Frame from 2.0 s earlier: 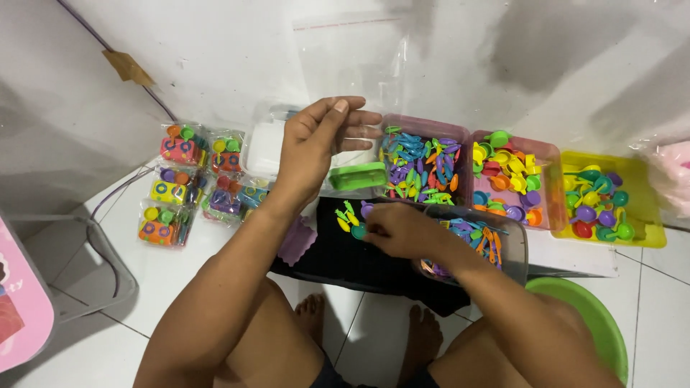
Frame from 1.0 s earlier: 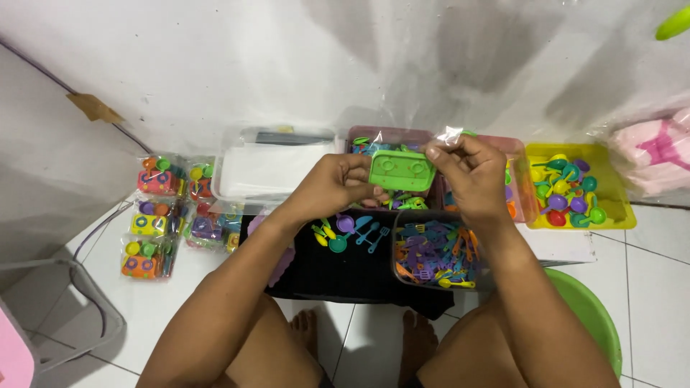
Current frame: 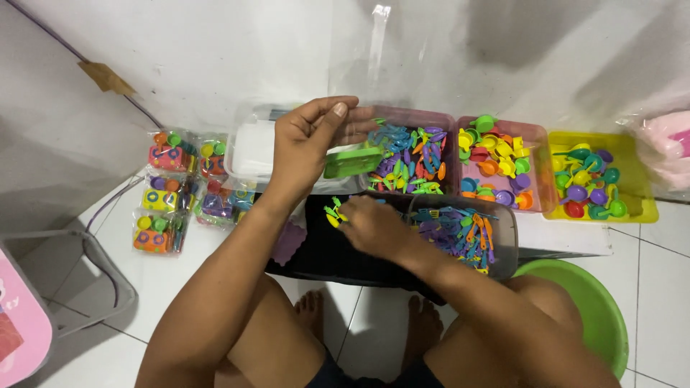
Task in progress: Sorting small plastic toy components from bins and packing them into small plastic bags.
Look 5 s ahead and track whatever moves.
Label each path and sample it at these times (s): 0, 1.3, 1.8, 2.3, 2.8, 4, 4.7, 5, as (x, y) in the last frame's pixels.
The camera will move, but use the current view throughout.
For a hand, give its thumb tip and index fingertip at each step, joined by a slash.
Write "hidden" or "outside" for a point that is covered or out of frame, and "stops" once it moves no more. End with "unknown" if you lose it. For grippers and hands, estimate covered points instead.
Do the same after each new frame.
clear plastic bag: (347, 97) (361, 96) (377, 117) (423, 128) (425, 130) (414, 130) (412, 129) (406, 133)
green toy stove: (353, 163) (352, 165) (353, 171) (385, 188) (387, 191) (386, 187) (399, 196) (400, 200)
yellow toy corn pair: (335, 219) (343, 210) (453, 119) (508, 62) (483, 89) (440, 110) (426, 125) (423, 124)
left hand: (339, 107)/(354, 100) (347, 112)/(359, 105) (356, 119)/(368, 111) (394, 155)/(405, 148) (397, 157)/(408, 153) (388, 145)/(406, 134) (395, 155)/(412, 127) (395, 153)/(406, 126)
right hand: (341, 227)/(341, 214) (341, 217)/(336, 207) (459, 132)/(457, 121) (511, 82)/(516, 47) (493, 102)/(487, 74) (458, 111)/(454, 103) (427, 122)/(487, 27) (433, 157)/(438, 101)

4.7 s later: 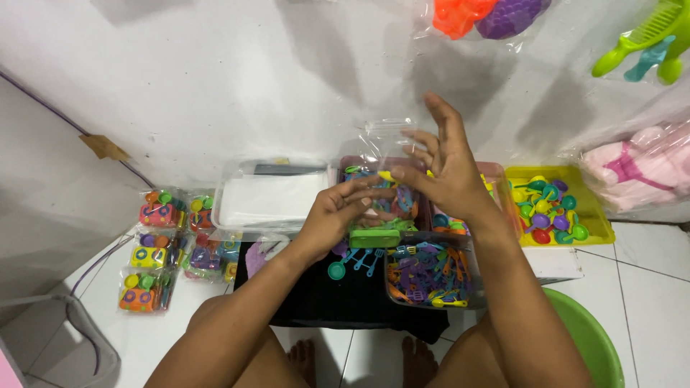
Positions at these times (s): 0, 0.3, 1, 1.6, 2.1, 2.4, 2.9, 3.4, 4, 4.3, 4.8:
clear plastic bag: (379, 178) (376, 182) (374, 187) (368, 186) (365, 188) (365, 188) (366, 187) (378, 177) (379, 171) (376, 165) (347, 155)
green toy stove: (374, 237) (375, 240) (371, 235) (368, 220) (361, 228) (363, 232) (366, 233) (376, 223) (384, 219) (383, 219) (384, 196)
yellow toy corn pair: (388, 176) (388, 174) (386, 175) (378, 181) (375, 186) (373, 182) (374, 176) (377, 170) (377, 194) (376, 195) (367, 175)
left hand: (367, 201)/(380, 176) (367, 199)/(375, 175) (363, 195)/(373, 173) (360, 179)/(367, 167) (360, 175)/(363, 179) (356, 170)/(362, 186) (355, 174)/(357, 152) (368, 201)/(376, 185) (371, 215)/(375, 189) (367, 210)/(371, 192) (357, 183)/(359, 173)
right hand: (389, 173)/(428, 98) (400, 200)/(400, 154) (397, 185)/(397, 165) (389, 192)/(389, 175) (387, 194)/(386, 184) (385, 194)/(388, 191) (385, 190)/(387, 179) (401, 170)/(398, 166) (403, 165)/(399, 163) (391, 182)/(389, 167) (389, 196)/(388, 168)

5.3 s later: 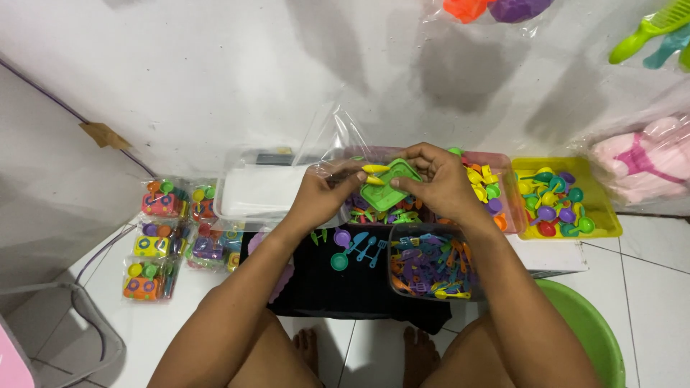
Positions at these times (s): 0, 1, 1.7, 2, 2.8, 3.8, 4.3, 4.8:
clear plastic bag: (350, 153) (345, 150) (346, 151) (349, 146) (350, 150) (353, 144) (353, 141) (349, 138)
green toy stove: (389, 184) (386, 180) (386, 180) (389, 174) (386, 178) (384, 172) (383, 170) (378, 175)
left hand: (363, 179)/(365, 168) (362, 165)/(362, 159) (365, 169)/(360, 158) (362, 171)/(363, 158) (372, 177)/(370, 170) (365, 165)/(365, 166) (358, 161)/(366, 159) (353, 157)/(363, 152)
right hand: (396, 185)/(397, 158) (403, 159)/(398, 145) (402, 155)/(399, 144) (408, 150)/(403, 139) (402, 155)/(395, 144) (404, 152)/(399, 140) (406, 152)/(400, 140) (402, 157)/(397, 146)

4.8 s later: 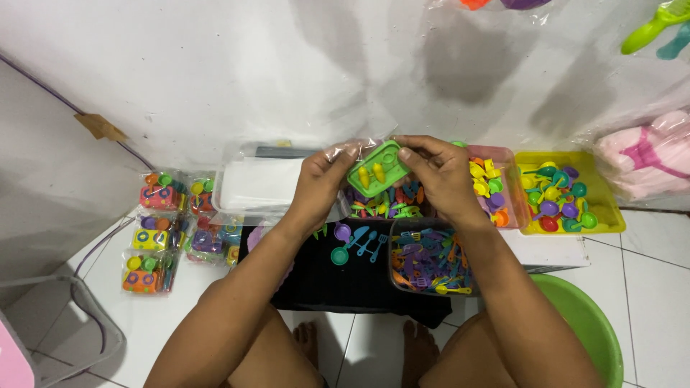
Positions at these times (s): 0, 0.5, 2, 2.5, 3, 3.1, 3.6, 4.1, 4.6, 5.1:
clear plastic bag: (349, 131) (320, 143) (320, 157) (372, 188) stops
green toy stove: (378, 169) (351, 204) (327, 199) (361, 232) (364, 242) stops
yellow toy corn pair: (371, 175) (344, 208) (321, 204) hidden hidden hidden hidden hidden hidden hidden
green toy carrot pair: (320, 231) (320, 231) (336, 241) (424, 152) (417, 146) (417, 147) (406, 155) (397, 159) (400, 153) (396, 161)
left hand: (353, 150)/(363, 146) (311, 137)/(330, 124) (324, 151)/(337, 142) (376, 195)/(392, 190) (383, 203)/(399, 202) (384, 202)/(400, 201) (382, 202)/(397, 202) (379, 198)/(394, 197) stops
right hand: (402, 150)/(398, 139) (376, 198)/(372, 188) (340, 240)/(333, 232) (430, 152)/(431, 141) (429, 158)/(428, 140) (423, 162)/(426, 140) (411, 169)/(415, 150) (405, 166)/(406, 159) (407, 163)/(409, 151) (408, 164)/(404, 157)

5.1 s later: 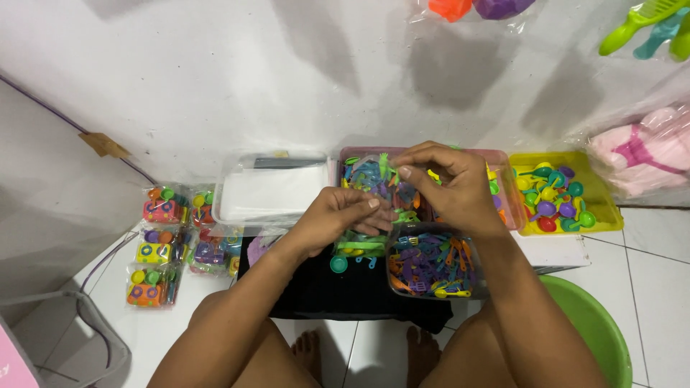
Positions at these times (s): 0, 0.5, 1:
green toy carrot pair: (388, 169) (408, 148) (383, 172)
right hand: (400, 171)/(396, 165) (420, 157)/(416, 145) (388, 182)/(392, 172)

